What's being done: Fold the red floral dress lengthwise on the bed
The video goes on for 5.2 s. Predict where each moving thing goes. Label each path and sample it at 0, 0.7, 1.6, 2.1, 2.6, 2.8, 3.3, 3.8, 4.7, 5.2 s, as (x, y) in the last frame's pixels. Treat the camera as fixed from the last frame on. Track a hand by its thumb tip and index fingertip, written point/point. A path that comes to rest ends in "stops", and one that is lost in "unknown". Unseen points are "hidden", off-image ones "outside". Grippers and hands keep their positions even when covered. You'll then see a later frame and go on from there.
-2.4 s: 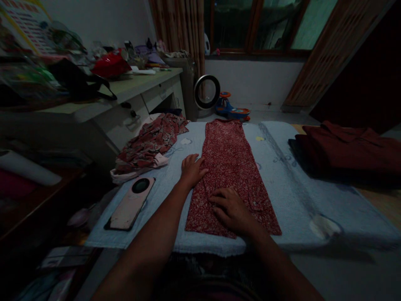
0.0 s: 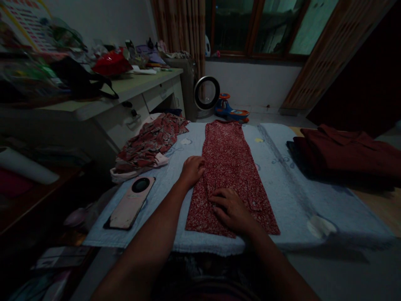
left hand: (203, 169)/(206, 163) (206, 176)/(207, 172) (205, 176)/(204, 173) (207, 180)/(205, 169) (205, 170)/(205, 161) (202, 167)/(207, 165) (210, 179)/(207, 178) (206, 173)/(206, 169) (207, 186)/(209, 171) (207, 179)/(207, 167)

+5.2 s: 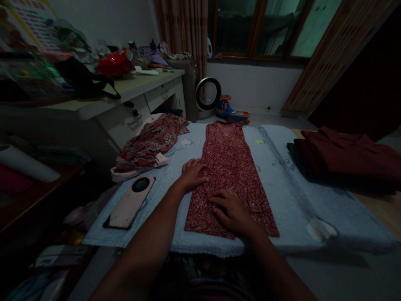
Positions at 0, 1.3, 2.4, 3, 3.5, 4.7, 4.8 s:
left hand: (207, 180)/(207, 168) (207, 189)/(208, 169) (206, 169)/(208, 163) (208, 174)/(210, 172) (207, 171)/(210, 163) (229, 208)/(234, 203) (228, 210)/(234, 203)
right hand: (216, 209)/(207, 200) (215, 210)/(207, 200) (216, 209)/(208, 200) (215, 209)/(207, 200) (215, 209)/(208, 200) (239, 186)/(233, 184) (245, 179)/(238, 178)

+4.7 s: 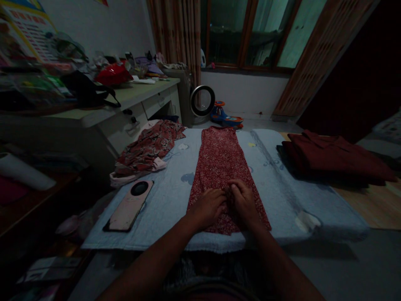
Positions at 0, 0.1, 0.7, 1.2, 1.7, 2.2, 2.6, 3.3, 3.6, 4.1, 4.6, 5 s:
left hand: (224, 206)/(229, 201) (224, 208)/(230, 201) (234, 209)/(240, 205) (231, 212)/(241, 205) (230, 213)/(241, 205) (230, 213)/(240, 205) (229, 213)/(240, 205) (229, 213)/(240, 205) (229, 213)/(239, 206) (230, 213)/(240, 205) (221, 166)/(225, 164) (222, 171)/(223, 164)
right hand: (234, 185)/(228, 183) (238, 178)/(232, 177) (222, 182)/(221, 167) (222, 175)/(226, 158) (229, 167)/(230, 159) (231, 166)/(231, 159) (230, 171)/(232, 158) (232, 165)/(234, 156) (230, 167)/(225, 167) (224, 171)/(221, 165) (227, 171)/(222, 165) (229, 171)/(224, 164)

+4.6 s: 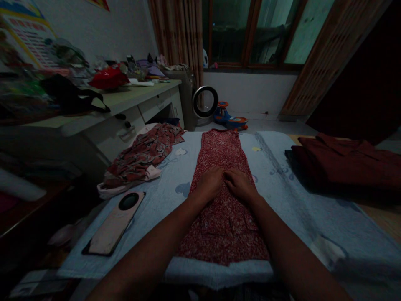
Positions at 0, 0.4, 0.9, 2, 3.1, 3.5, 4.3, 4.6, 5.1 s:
left hand: (220, 176)/(225, 173) (222, 181)/(223, 173) (222, 175)/(223, 171) (224, 179)/(221, 168) (225, 179)/(222, 168) (230, 184)/(225, 169) stops
right hand: (227, 181)/(223, 174) (230, 180)/(225, 172) (229, 179)/(232, 168) (224, 170)/(224, 160) (233, 167)/(230, 163) (234, 166)/(231, 163) (233, 164)/(234, 164) (232, 164)/(232, 158) (239, 163)/(238, 164)

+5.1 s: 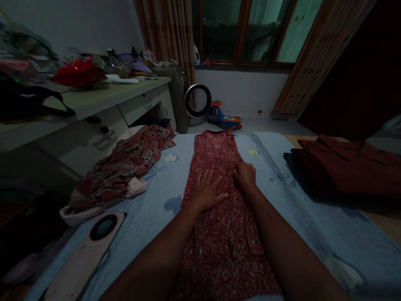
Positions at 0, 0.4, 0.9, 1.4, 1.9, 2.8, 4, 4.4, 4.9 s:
right hand: (236, 169)/(235, 169) (226, 170)/(222, 169) (232, 173)/(228, 167) (226, 177)/(232, 163) (235, 171)/(239, 164) (243, 168)/(242, 159) (235, 185)/(239, 173) (226, 189)/(223, 177) (236, 185)/(238, 173)

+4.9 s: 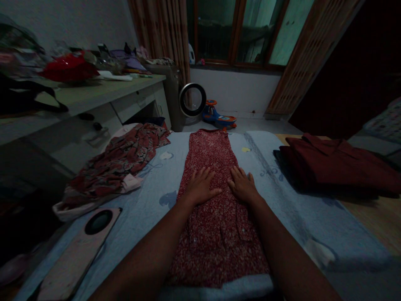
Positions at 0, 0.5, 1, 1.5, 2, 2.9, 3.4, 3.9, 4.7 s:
right hand: (228, 180)/(231, 169) (220, 185)/(219, 173) (232, 180)/(230, 168) (215, 195)/(217, 181) (215, 195)/(217, 180) (215, 196)/(214, 182) stops

